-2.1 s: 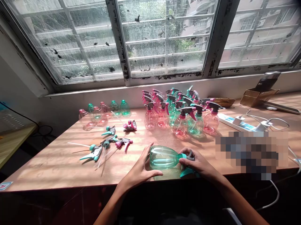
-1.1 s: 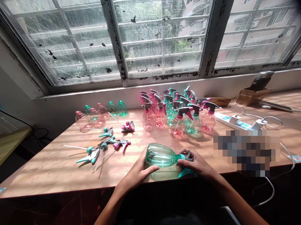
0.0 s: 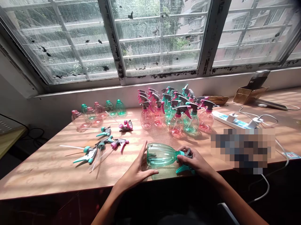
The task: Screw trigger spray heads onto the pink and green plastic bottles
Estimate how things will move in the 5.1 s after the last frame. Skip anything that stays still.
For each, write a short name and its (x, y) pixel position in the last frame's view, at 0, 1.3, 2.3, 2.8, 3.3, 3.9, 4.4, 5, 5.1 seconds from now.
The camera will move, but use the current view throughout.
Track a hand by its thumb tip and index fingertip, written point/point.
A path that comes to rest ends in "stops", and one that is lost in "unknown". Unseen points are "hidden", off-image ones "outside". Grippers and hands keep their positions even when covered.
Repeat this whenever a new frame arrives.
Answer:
left hand: (157, 170)/(146, 140) (157, 172)/(150, 142) (157, 169)/(150, 142) (156, 169)/(146, 140) (156, 167)/(149, 142) (156, 167)/(148, 141) (156, 167)/(149, 141) (155, 165)/(148, 141) (154, 164)/(147, 141)

